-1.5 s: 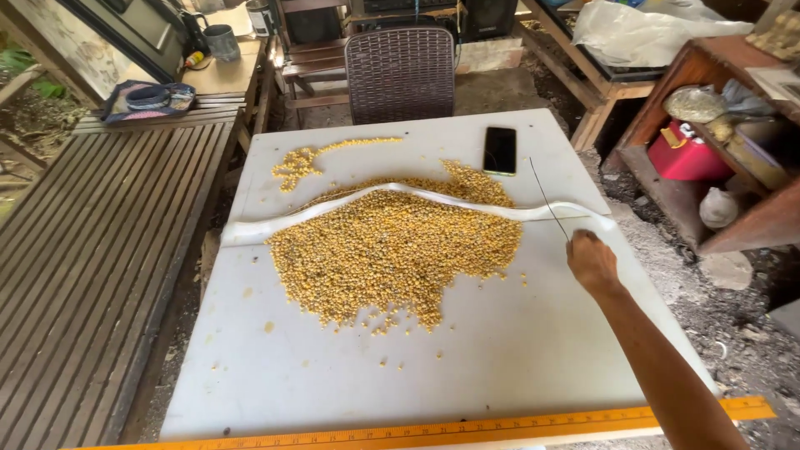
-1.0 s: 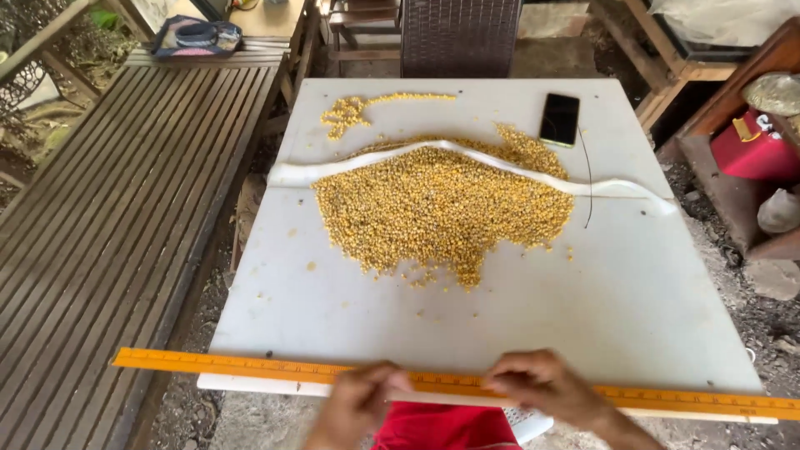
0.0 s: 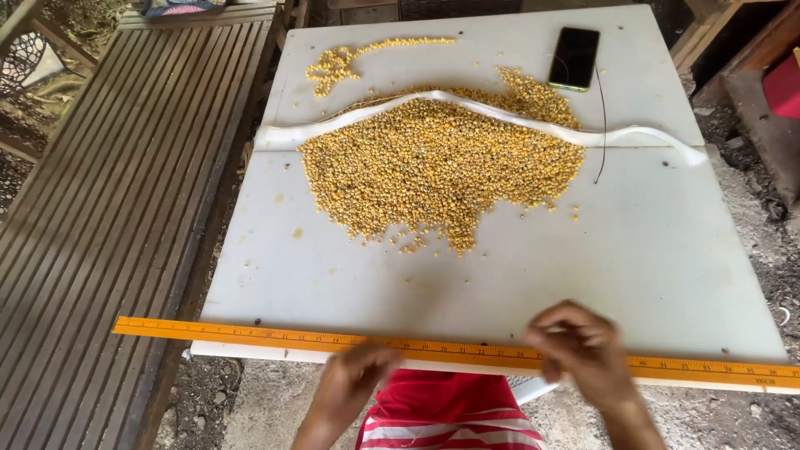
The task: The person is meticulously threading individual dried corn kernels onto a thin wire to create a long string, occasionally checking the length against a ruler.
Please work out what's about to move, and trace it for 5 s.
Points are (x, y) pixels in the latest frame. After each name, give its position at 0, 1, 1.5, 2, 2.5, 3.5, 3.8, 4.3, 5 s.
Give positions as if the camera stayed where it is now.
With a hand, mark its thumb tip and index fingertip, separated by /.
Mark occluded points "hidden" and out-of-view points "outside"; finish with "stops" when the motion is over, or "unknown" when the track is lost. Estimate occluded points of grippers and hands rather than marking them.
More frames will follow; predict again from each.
clear nylon thread: (462, 346) (459, 310) (462, 310) (462, 309) (466, 305) (437, 328) (422, 309) (283, 315) (443, 310)
left hand: (393, 362)/(401, 360) (450, 295)/(446, 276) (455, 295)/(451, 277) (461, 297)/(459, 282) (469, 293)/(468, 292) (402, 336)/(416, 324) (337, 299)/(357, 281) (118, 287)/(131, 286) (395, 300)/(404, 293)
right hand: (533, 336)/(538, 332) (464, 323)/(461, 319) (466, 318)/(463, 312) (467, 312)/(464, 306) (468, 309)/(462, 308) (448, 329)/(448, 336) (472, 337)/(473, 344) (493, 345)/(496, 349) (472, 329)/(471, 334)

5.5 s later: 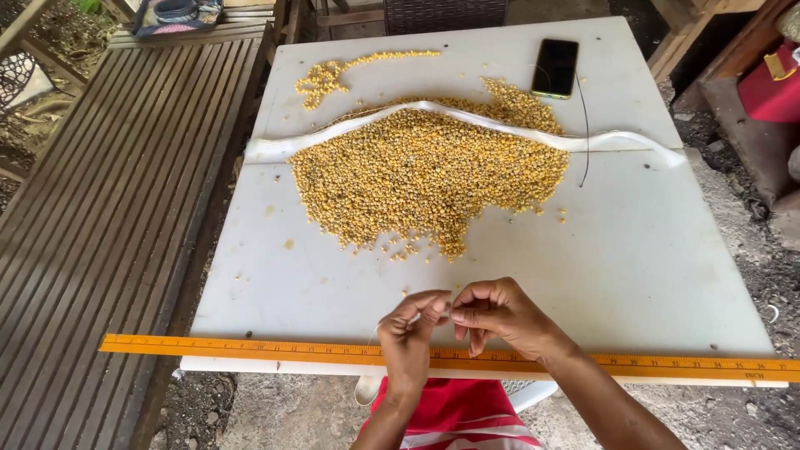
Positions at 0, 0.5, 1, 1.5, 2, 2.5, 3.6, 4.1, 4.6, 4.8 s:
clear nylon thread: (450, 309) (451, 307) (458, 302) (463, 313) (470, 311) stops
yellow corn kernel: hidden hidden (467, 311) (475, 305) hidden hidden hidden hidden (454, 293) (453, 293)
left hand: (442, 302)/(449, 295) (431, 293)/(440, 293) (429, 293)/(440, 295) (433, 298)/(442, 301) (469, 285)/(474, 284) (468, 303)/(473, 303) (465, 308)/(459, 296) (463, 305)/(467, 295) (461, 298)/(472, 311) (464, 302)/(472, 307)
right hand: (453, 319)/(450, 320) (475, 329)/(456, 308) (471, 314)/(467, 315) (496, 291)/(498, 299) (461, 340)/(468, 343) (474, 305)/(476, 305) (475, 316)/(481, 317) (483, 306)/(490, 317) (478, 313)/(484, 319) (476, 310)/(482, 317)

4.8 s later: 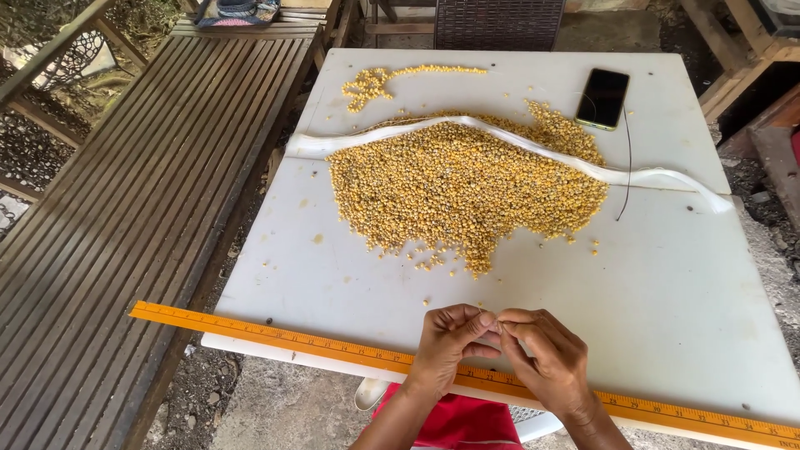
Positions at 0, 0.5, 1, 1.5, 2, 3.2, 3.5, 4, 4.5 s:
clear nylon thread: (494, 323) (492, 323) (490, 333) (493, 341) (497, 349) (496, 325) (493, 328) (488, 324) (489, 342)
yellow corn kernel: (481, 306) (481, 304) (490, 332) (495, 346) hidden hidden hidden hidden hidden
left hand: (491, 317)/(498, 323) (487, 313)/(488, 317) (478, 319)/(482, 329) (480, 334)/(481, 337) (486, 342)/(489, 345) (493, 328)/(497, 325) (492, 328)/(491, 332) (487, 327)/(488, 334) (489, 339)/(485, 347)
right hand: (503, 326)/(509, 334) (503, 334)/(505, 333) (520, 332)/(524, 336) (507, 337)/(509, 343) (500, 354)/(496, 351) (499, 325)/(500, 332) (497, 332)/(498, 323) (506, 335)/(490, 324) (492, 346)/(494, 349)

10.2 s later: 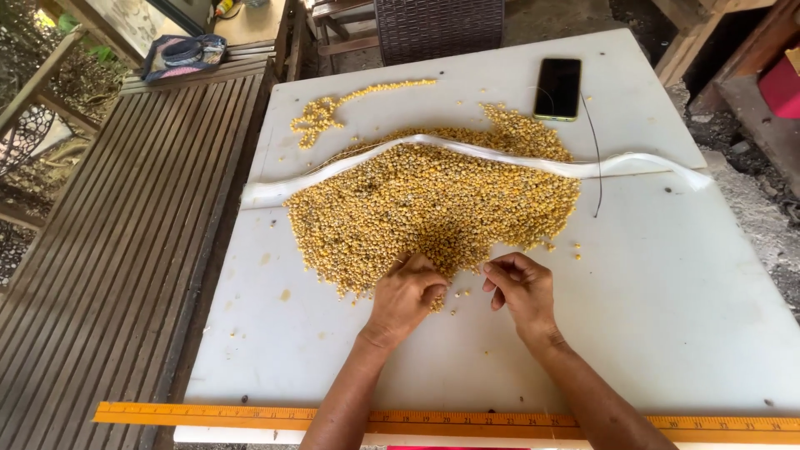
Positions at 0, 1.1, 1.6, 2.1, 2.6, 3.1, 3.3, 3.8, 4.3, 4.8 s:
clear nylon thread: (485, 267) (454, 289) (452, 284) (450, 284) (463, 276) (451, 287) stops
yellow corn kernel: hidden hidden (438, 265) (443, 270) (463, 270) (453, 283) stops
left hand: (441, 284)/(445, 286) (436, 264)/(429, 255) (436, 265)/(434, 247) (442, 266)/(439, 250) (444, 286)/(439, 285) (432, 262)/(432, 256) (434, 266)/(435, 259) (447, 271)/(443, 254) (444, 268)/(444, 259) (455, 278)/(452, 252)
right hand: (486, 266)/(487, 271) (459, 290)/(459, 286) (453, 295)/(455, 293) (451, 290)/(453, 288) (458, 277)/(462, 275) (447, 292)/(450, 288) (447, 296)/(452, 293) (449, 292)/(452, 288) stops

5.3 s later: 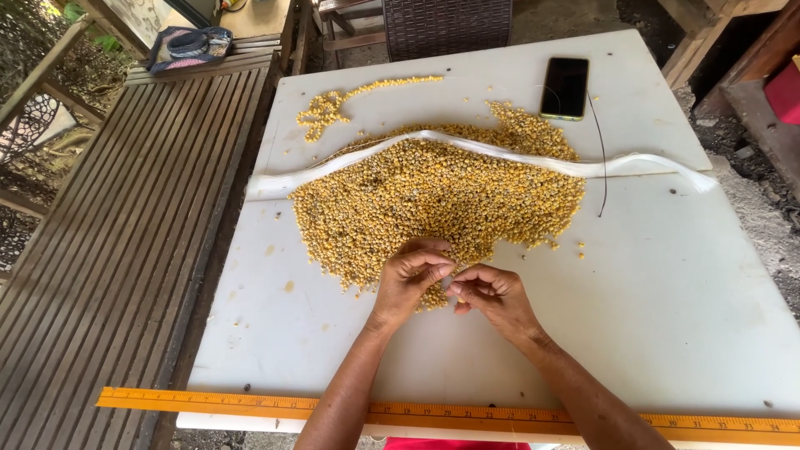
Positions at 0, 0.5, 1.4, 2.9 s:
clear nylon thread: (451, 281) (459, 275) (452, 281) (483, 258)
yellow corn kernel: hidden hidden (444, 265) (484, 251)
left hand: (450, 264)/(452, 260) (411, 279)/(410, 275) (444, 267)/(442, 248) (442, 249)/(439, 253)
right hand: (451, 288)/(453, 282) (462, 274)/(462, 271) (454, 289)/(454, 286) (484, 258)/(484, 256)

